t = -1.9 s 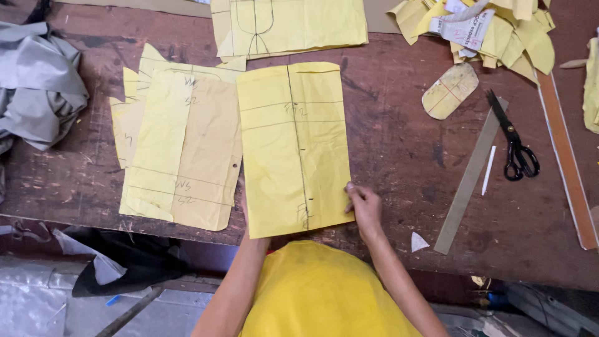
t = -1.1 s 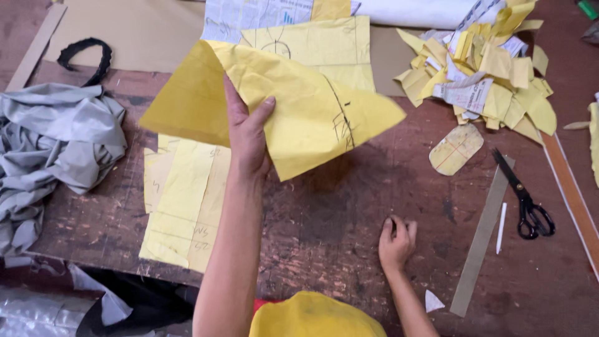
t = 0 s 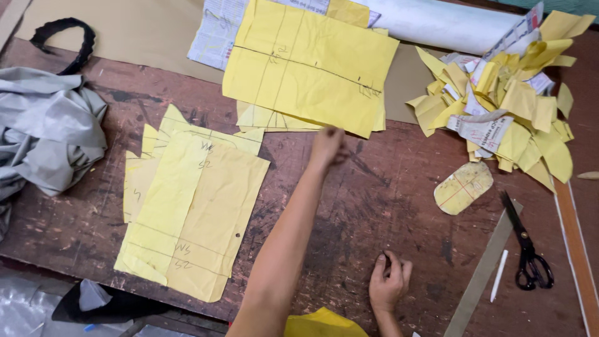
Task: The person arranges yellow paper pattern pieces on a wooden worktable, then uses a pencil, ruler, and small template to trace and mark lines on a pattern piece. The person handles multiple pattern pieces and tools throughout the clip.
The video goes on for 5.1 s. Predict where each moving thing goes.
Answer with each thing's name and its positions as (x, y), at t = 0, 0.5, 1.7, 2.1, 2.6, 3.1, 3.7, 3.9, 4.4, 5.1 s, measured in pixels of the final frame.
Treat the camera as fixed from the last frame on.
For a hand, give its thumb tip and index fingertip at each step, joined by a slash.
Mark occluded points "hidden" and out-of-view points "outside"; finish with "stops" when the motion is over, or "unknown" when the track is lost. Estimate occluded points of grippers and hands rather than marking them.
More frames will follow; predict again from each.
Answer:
two-tone yellow and beige pattern sheet: (194, 213) (202, 207) (315, 245) (331, 232) (301, 71) (259, 60) stops
large yellow pattern with two ovals: (178, 122) (178, 122) (178, 122) (178, 122) (178, 122) (187, 156) (112, 155) (93, 127) (25, 76) (90, 49)
left hand: (342, 131)/(341, 130) (251, 242)/(218, 217) (252, 253)/(221, 229) (243, 223)/(243, 212) (198, 69)/(189, 51) (138, 159)/(110, 140) (77, 150)/(70, 128) (54, 131)/(49, 116) outside (36, 36)/(22, 12)
right hand: (383, 257)/(388, 253) (393, 267)/(399, 263) (380, 267)/(380, 262) (390, 259)/(392, 252) (324, 194)/(325, 192) (222, 194)/(235, 187) (194, 202)/(207, 185) (171, 211)/(184, 190) (178, 216)/(183, 198) (260, 202)/(265, 197)

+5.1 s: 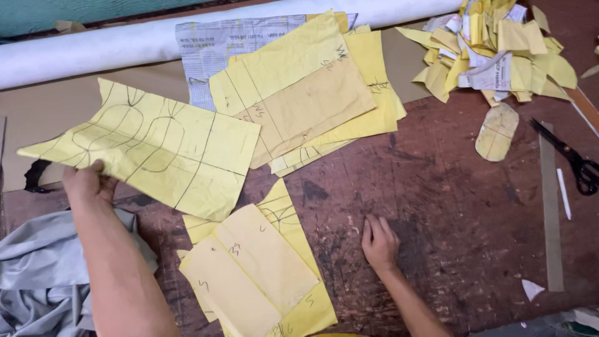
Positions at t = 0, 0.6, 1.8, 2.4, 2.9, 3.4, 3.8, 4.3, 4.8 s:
bright yellow rectangular pattern sheet: (376, 98) (376, 98) (397, 99) (403, 104) (484, 191) (477, 227) (476, 217) stops
two-tone yellow and beige pattern sheet: (293, 89) (293, 89) (298, 83) (309, 97) (391, 172) (387, 205) (381, 202) stops
large yellow pattern with two ovals: (154, 150) (133, 105) (191, 140) (191, 140) (191, 140) (191, 140) (150, 130) (145, 128) (204, 70)
pale yellow pattern with curved markings: (301, 157) (301, 157) hidden hidden (481, 116) (384, 270) (375, 268) stops
tan tapered pattern sheet: hidden hidden (316, 147) (370, 36) (376, 89) (409, 135) (410, 127) stops
left hand: (100, 161)/(81, 145) (78, 135)/(43, 108) (305, 133)/(316, 107) (322, 139)/(321, 134) (417, 209)/(407, 176) (383, 184)/(369, 151) (227, 157)/(208, 149) (225, 149)/(218, 148) (277, 68)/(275, 69)
right hand: (368, 223)/(368, 215) (370, 223)/(370, 216) (372, 227)/(373, 220) (373, 225)/(373, 218) (423, 259)/(421, 252) (399, 259)/(398, 246) (393, 260)/(389, 242) (392, 255)/(388, 235) (385, 259)/(381, 238)

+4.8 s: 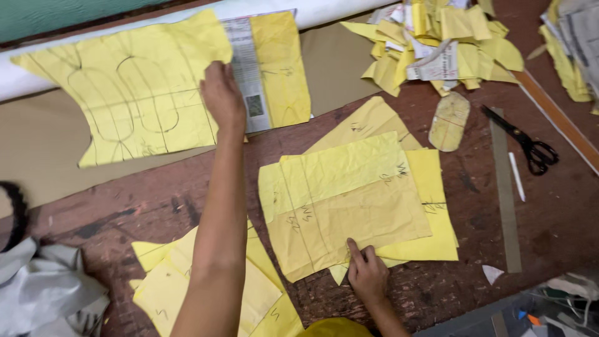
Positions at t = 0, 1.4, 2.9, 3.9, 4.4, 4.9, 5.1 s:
large yellow pattern with two ovals: (136, 94) (221, 110) stops
beige pattern piece marked 33: (239, 295) (390, 206) (398, 207) stops
yellow curved-edge pattern with one oval: (270, 295) (270, 295) (270, 295) outside outside outside outside
left hand: (227, 71)/(225, 72) (401, 249)/(398, 238) (359, 198)/(330, 186) (310, 323)/(273, 315) outside outside outside/(233, 315)
right hand: (354, 257)/(349, 239) (468, 276)/(463, 266) (497, 237)/(493, 226) (428, 308)/(422, 300) outside outside/(281, 318) outside/(266, 324)

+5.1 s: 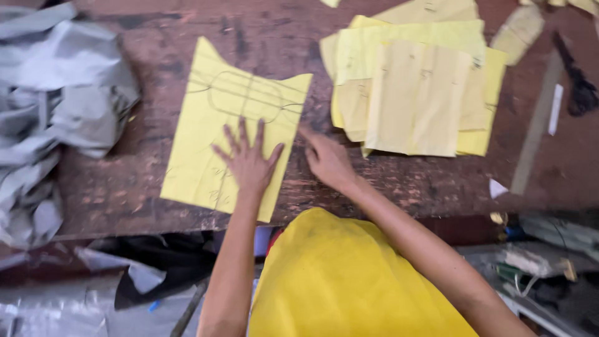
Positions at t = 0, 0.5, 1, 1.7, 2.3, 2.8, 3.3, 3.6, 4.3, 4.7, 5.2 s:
yellow curved-edge pattern with one oval: (236, 133) (244, 157) (239, 161) (228, 148) (246, 146) stops
left hand: (282, 147)/(260, 121) (273, 204)/(274, 170) (212, 179)/(195, 153) (283, 167)/(269, 133) (355, 174)/(353, 146) (416, 195)/(417, 180) (390, 224)/(385, 217) (388, 263)/(379, 257) (377, 263)/(368, 257) (375, 287)/(367, 281) (373, 275)/(363, 268)
right hand: (309, 150)/(301, 124) (314, 148)/(302, 127) (313, 156)/(298, 142) (317, 175)/(302, 161) (420, 179)/(413, 174) outside outside outside (563, 20)/(585, 18) (418, 15)/(434, 5) (508, 12)/(518, 3)

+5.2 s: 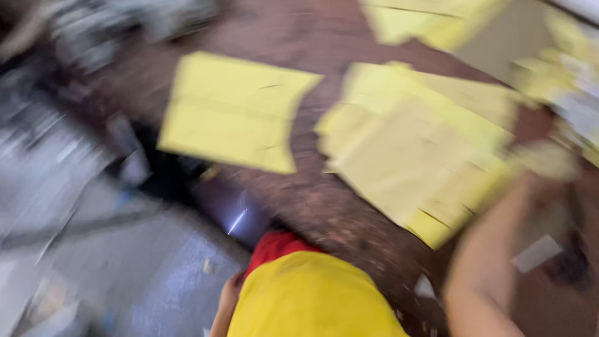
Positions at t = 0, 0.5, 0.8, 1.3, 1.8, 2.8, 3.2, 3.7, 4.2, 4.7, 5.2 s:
small oval template: (548, 161) (515, 178) (561, 201) (269, 160) (213, 118) (235, 125) stops
left hand: (253, 270)/(252, 263) (247, 259)/(247, 255) (248, 249)/(247, 241) (229, 152)/(227, 118) (182, 115)/(172, 86) (209, 121)/(209, 101) (207, 128)/(211, 98) (204, 136)/(214, 97) (204, 134)/(219, 102) (203, 135)/(217, 98) (203, 135)/(218, 96)
right hand: (481, 136)/(494, 134) (549, 204)/(558, 200) (549, 198)/(555, 189) (257, 173)/(258, 166) (267, 117)/(265, 114) (219, 129)/(226, 111) (220, 130)/(229, 114) (220, 133)/(230, 113) (220, 132)/(232, 107) (219, 135)/(229, 115) (217, 136)/(227, 113)

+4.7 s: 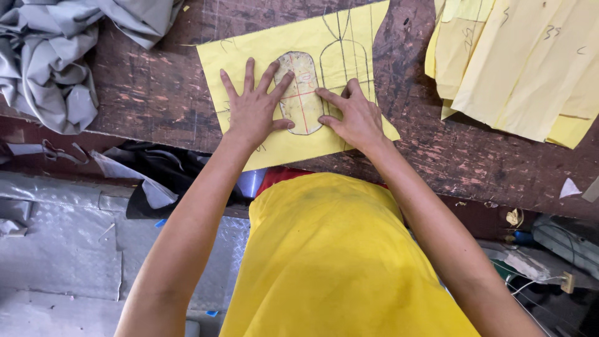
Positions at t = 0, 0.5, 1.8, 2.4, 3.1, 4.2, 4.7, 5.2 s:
small oval template: (299, 93) (297, 93) (301, 92) (300, 91) (297, 90) (288, 104) (295, 102) (303, 111)
left hand: (291, 129)/(291, 74) (290, 129)/(288, 70) (291, 131)/(286, 67) (291, 130)/(292, 72) (290, 131)/(292, 67) (286, 136)/(287, 78) (293, 135)/(290, 77) (309, 133)/(304, 82)
right hand: (320, 123)/(319, 91) (319, 125)/(317, 90) (321, 119)/(321, 89) (319, 121)/(320, 91) (317, 119)/(318, 89) (416, 178)/(424, 169) (567, 159)/(577, 154) outside

